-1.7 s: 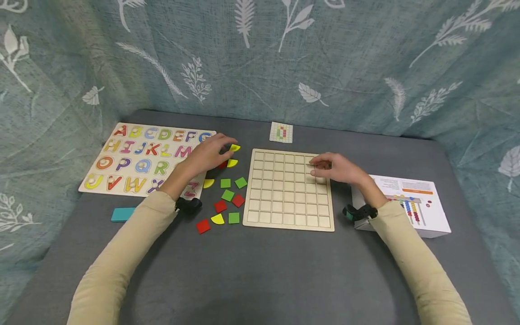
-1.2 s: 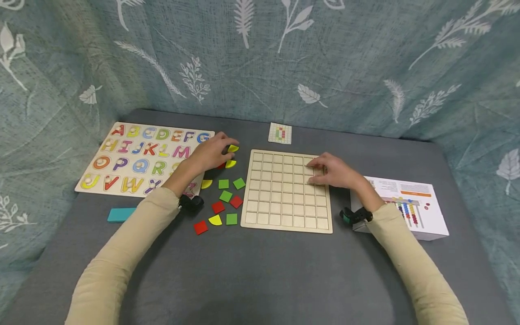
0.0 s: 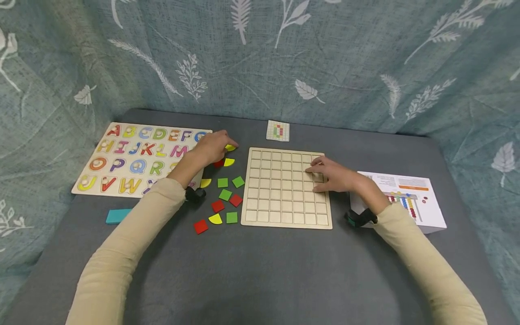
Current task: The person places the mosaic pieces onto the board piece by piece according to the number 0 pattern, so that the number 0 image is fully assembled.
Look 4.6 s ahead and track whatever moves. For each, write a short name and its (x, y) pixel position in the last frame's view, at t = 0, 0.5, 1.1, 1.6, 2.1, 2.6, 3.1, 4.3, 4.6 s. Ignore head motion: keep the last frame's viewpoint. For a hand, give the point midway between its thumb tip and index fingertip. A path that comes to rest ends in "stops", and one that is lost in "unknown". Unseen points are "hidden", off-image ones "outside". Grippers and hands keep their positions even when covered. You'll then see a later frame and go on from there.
yellow quarter-circle mosaic piece: (230, 147) (229, 149) (235, 144) (253, 158) (274, 160) (279, 165) stops
left hand: (224, 150) (222, 152) (231, 148) (246, 157) (264, 160) (270, 163) (263, 169) (204, 186) (203, 184)

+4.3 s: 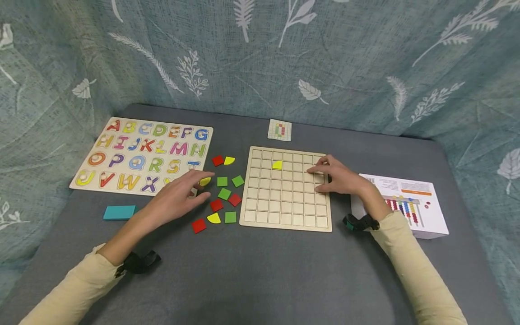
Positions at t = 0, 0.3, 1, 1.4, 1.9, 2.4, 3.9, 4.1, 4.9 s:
yellow quarter-circle mosaic piece: (205, 181) (205, 181) (205, 181) (208, 180) (208, 180) (209, 181) (213, 183) (214, 183) (227, 172)
left hand: (204, 185) (202, 184) (204, 179) (205, 176) (203, 174) (204, 177) (206, 183) (206, 184) (223, 177)

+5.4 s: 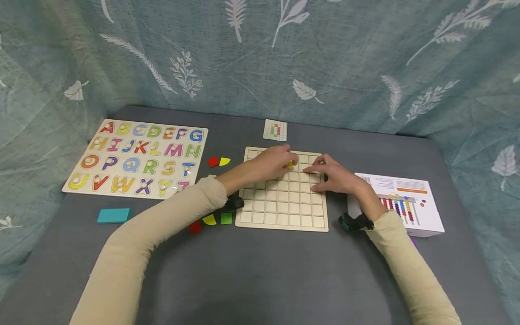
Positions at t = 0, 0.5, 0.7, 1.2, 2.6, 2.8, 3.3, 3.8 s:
left hand: (281, 168) (284, 170) (276, 172) (242, 167) (210, 161) stops

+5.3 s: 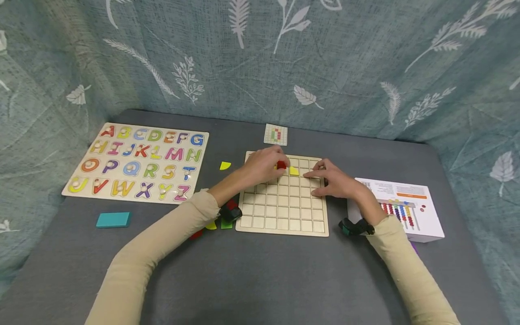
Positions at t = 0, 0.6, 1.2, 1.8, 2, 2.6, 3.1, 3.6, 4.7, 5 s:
left hand: (276, 170) (278, 173) (277, 174) (269, 173) (248, 172) (212, 183) (210, 188) (204, 208) (193, 231) (192, 233)

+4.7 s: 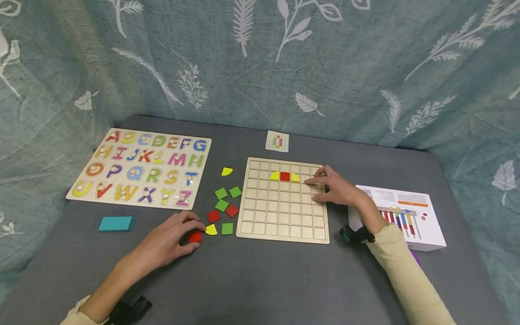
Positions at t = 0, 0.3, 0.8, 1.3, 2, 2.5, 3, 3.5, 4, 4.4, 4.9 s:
red square mosaic piece: (196, 237) (196, 236) (194, 237) (193, 239) (187, 229) (188, 227) (192, 221) (210, 212) (235, 200) (252, 197) (285, 193)
left hand: (194, 236) (193, 238) (191, 240) (190, 242) (185, 228) (185, 227) (189, 222) (206, 213) (232, 203) (249, 202) (279, 197)

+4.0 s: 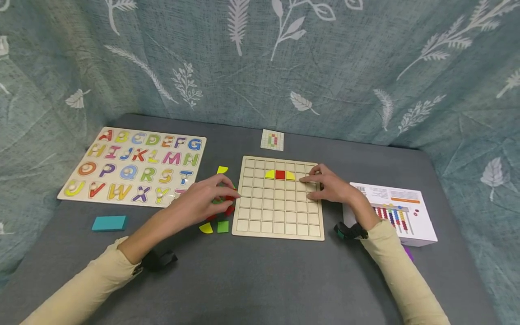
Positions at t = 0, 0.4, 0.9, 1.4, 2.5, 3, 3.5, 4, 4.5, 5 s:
red square mosaic piece: (230, 199) (247, 196) (280, 192) (288, 186) stops
left hand: (227, 202) (244, 201) (274, 196) (281, 190) (284, 188) (285, 189) (254, 226) (199, 218) (204, 210) (204, 208)

